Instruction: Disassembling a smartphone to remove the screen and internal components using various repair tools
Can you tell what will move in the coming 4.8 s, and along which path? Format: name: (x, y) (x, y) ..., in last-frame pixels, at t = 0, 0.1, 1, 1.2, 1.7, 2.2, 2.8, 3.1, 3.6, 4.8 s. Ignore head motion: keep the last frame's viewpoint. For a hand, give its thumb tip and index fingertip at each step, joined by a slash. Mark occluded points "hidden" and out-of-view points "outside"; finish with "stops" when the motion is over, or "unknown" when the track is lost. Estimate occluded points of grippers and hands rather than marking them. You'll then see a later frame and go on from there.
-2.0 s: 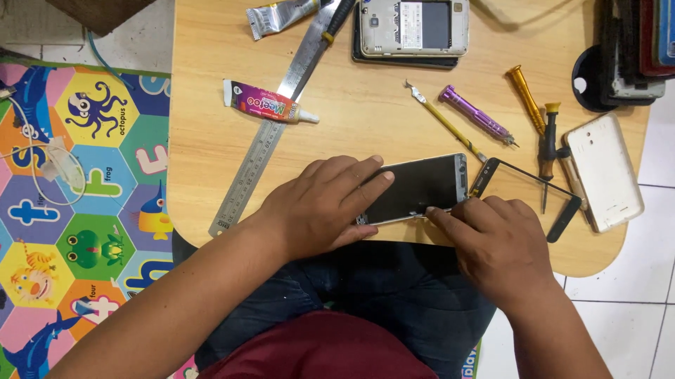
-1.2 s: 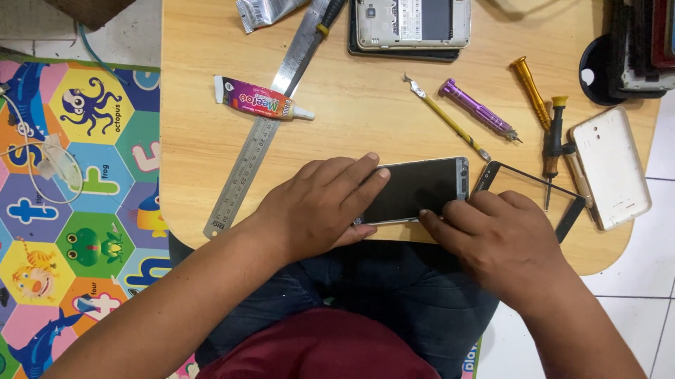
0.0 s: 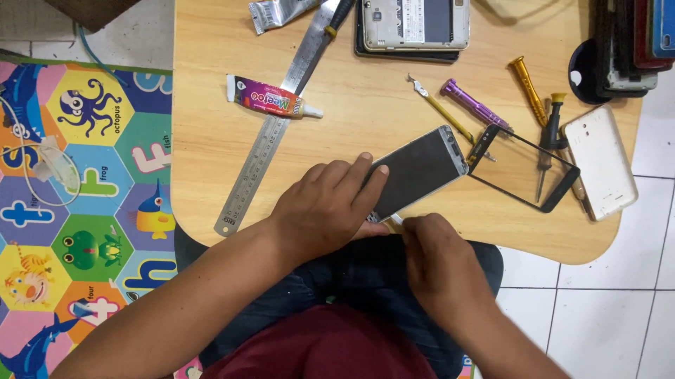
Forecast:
smartphone body with dark display: (411, 174) (410, 173) (411, 180) (409, 169) (426, 177) (419, 176) (425, 178) (432, 182) (431, 184) (437, 171)
black-bordered touchscreen glass: (523, 168) (521, 167) (526, 166) (517, 155) (535, 156) (530, 156) (541, 161) (550, 170) (549, 171) (537, 160)
metal tweezers: (399, 221) (397, 223) (397, 225) (411, 223) (446, 218) (433, 204) (435, 208) hidden hidden (424, 233)
left hand: (388, 224)/(380, 166) (388, 224)/(379, 166) (386, 227)/(379, 179) (385, 220)/(374, 175) (397, 241)/(396, 171) (397, 231)/(404, 169) (401, 231)/(397, 167) (397, 233)/(389, 177) (400, 231)/(388, 182) (400, 214)/(397, 181)
right hand: (408, 243)/(404, 232) (403, 240)/(405, 233) (415, 241)/(403, 224) (387, 262)/(377, 252) (460, 245)/(453, 223) (455, 225)/(440, 203) (458, 230)/(443, 206) (456, 236)/(445, 207) (455, 230)/(447, 221) (428, 236)/(431, 207)

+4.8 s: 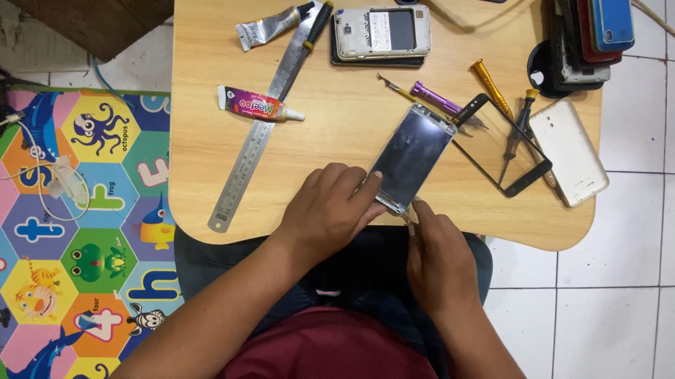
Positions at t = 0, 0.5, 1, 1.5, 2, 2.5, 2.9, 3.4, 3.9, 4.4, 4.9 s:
smartphone body with dark display: (412, 159) (416, 150) (416, 148) (400, 155) (387, 138) (385, 139) (384, 138) (378, 139) (376, 142) (378, 141) (384, 143)
black-bordered touchscreen glass: (500, 145) (504, 145) (508, 149) (503, 149) (493, 137) (492, 127) stops
metal tweezers: (409, 222) (427, 212) (435, 187) (421, 169) (410, 170) (385, 189) (375, 184) (377, 182) hidden hidden hidden
left hand: (384, 200)/(379, 172) (396, 186)/(388, 158) (395, 174)/(394, 147) (362, 185)/(362, 174) (378, 200)/(377, 129) (353, 201)/(346, 129) (361, 188)/(355, 133) (360, 187)/(353, 133) (356, 193)/(348, 126) (356, 190)/(336, 125) (360, 190)/(336, 120)
right hand: (413, 224)/(414, 197) (422, 222)/(430, 196) (442, 196)/(439, 171) (432, 188)/(426, 159) (425, 191)/(413, 165) (404, 200)/(387, 180) (395, 198)/(379, 177) (403, 204)/(385, 179) (395, 167)/(384, 168) (411, 184)/(389, 166) (400, 126)/(379, 119)

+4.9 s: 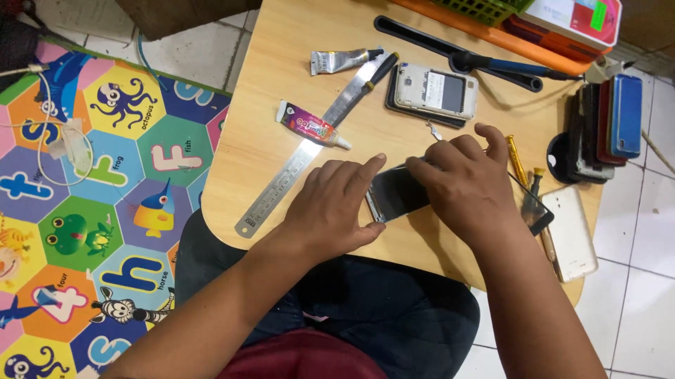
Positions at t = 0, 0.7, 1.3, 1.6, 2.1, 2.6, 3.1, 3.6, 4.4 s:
left hand: (379, 223)/(379, 155) (379, 220)/(377, 152) (378, 218)/(377, 151) (378, 219)/(377, 151) (379, 222)/(378, 156) (381, 218)/(381, 171) (384, 217)/(381, 171) (384, 216)/(378, 165) (386, 216)/(377, 166)
right hand: (430, 175)/(414, 164) (422, 169)/(406, 161) (413, 168)/(395, 158) (427, 172)/(413, 155) (446, 173)/(427, 150) (436, 236)/(423, 220) (435, 231)/(418, 219) (436, 233)/(420, 216) (442, 222)/(421, 211)

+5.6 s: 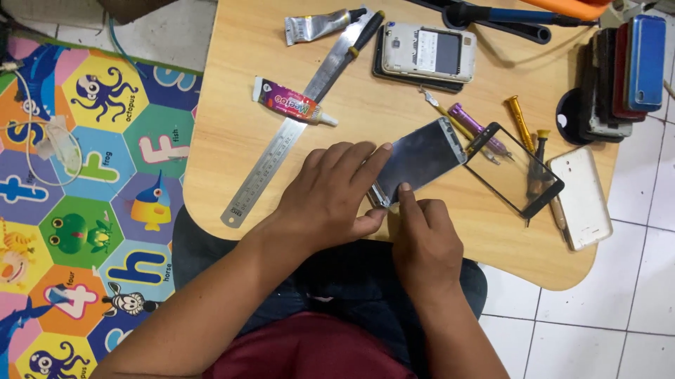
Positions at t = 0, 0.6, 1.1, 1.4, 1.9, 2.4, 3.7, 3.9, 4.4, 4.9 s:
smartphone body with dark display: (412, 162) (419, 161) (428, 156) (431, 160) (427, 177) (426, 181) (402, 180) (400, 180) (415, 185) (491, 193)
white plastic phone midframe: hidden hidden hidden hidden hidden hidden (404, 187) (400, 186) (412, 164) (428, 187)
black-bordered touchscreen glass: (513, 171) (513, 171) (513, 171) (513, 171) (513, 171) (513, 171) (502, 133) (501, 140) (507, 141) (512, 127)
metal tweezers: (394, 208) (429, 184) (458, 165) (476, 177) (464, 190) (462, 185) (453, 178) (452, 179) (484, 218) (487, 226)
left hand: (380, 210)/(390, 143) (388, 202)/(392, 150) (392, 197)/(398, 153) (390, 196)/(400, 154) (392, 209)/(403, 170) (392, 212)/(403, 180) (375, 180)/(387, 150) (374, 176)/(388, 147) (396, 187)/(410, 159) (420, 232)/(424, 157)
right hand: (409, 209)/(401, 182) (433, 200)/(442, 172) (461, 183)/(464, 144) (483, 199)/(483, 168) (480, 210)/(467, 200) (474, 209)/(466, 193) (459, 185)/(458, 162) (454, 190)/(459, 164) (449, 234)/(483, 192) (488, 206)/(488, 206)

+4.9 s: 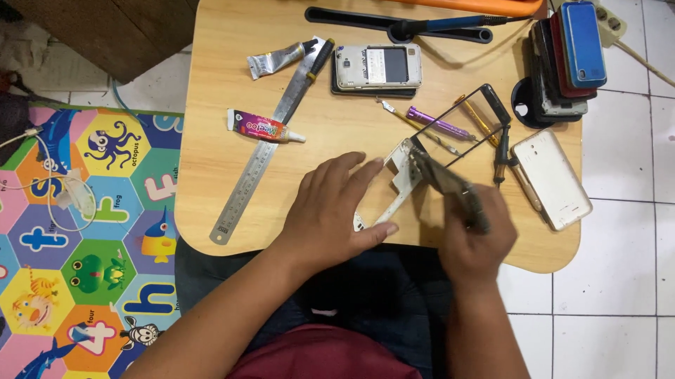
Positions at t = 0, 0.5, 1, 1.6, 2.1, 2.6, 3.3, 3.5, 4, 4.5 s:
smartphone body with dark display: (448, 184) (482, 167) (478, 172) (464, 183) (452, 208) (405, 231) (350, 237) (343, 253) (366, 253) (359, 203)
white plastic phone midframe: (388, 186) (385, 196) (362, 193) (349, 185) (343, 181) (343, 181) (343, 181) (343, 181) (343, 181) (337, 145)
black-bordered touchscreen glass: (461, 127) (457, 126) (462, 127) (455, 131) (455, 140) (455, 140) (461, 143) (447, 142) (427, 134) (443, 128)
metal tweezers: (456, 217) (462, 224) (467, 231) (466, 249) (452, 277) (453, 241) (453, 194) (430, 193) (458, 186) (446, 190)
gold screwdriver: (477, 119) (477, 119) (477, 119) (477, 119) (477, 119) (477, 119) (477, 119) (472, 129) (470, 138) (477, 134)
left hand: (390, 228)/(379, 161) (383, 249)/(383, 186) (344, 240)/(350, 185) (324, 233)/(317, 165) (330, 242)/(307, 175) (383, 242)/(395, 208) (315, 242)/(346, 210) (312, 270)/(343, 232) (347, 296)/(372, 242) (344, 236)/(371, 202)
right hand: (449, 196)/(449, 196) (490, 175)/(495, 173) (495, 178)/(498, 170) (482, 199)/(479, 184) (468, 235)/(465, 217) (412, 261)/(416, 244) (437, 206)/(453, 175) (427, 196)/(431, 180) (444, 186)/(448, 166) (446, 205)/(449, 184)

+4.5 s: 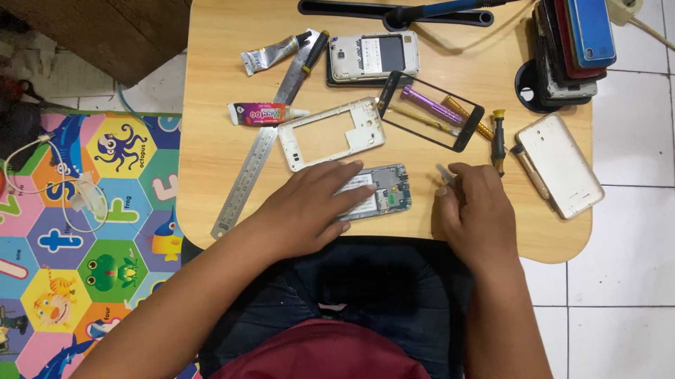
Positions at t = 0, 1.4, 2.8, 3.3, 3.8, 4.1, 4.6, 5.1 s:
smartphone body with dark display: (356, 193) (371, 197) stops
white plastic phone midframe: (331, 134) (329, 130) (341, 111) (334, 113) (336, 134) stops
metal tweezers: (448, 177) (468, 190) stops
pink and red glue tube: (263, 114) (267, 100) stops
left hand: (343, 227)/(369, 191) (320, 215)/(317, 196) (284, 128)/(297, 129) (287, 136)/(296, 137) (318, 178)/(314, 173) (352, 236)/(352, 193) (351, 236)/(352, 193) (350, 224)/(349, 182)

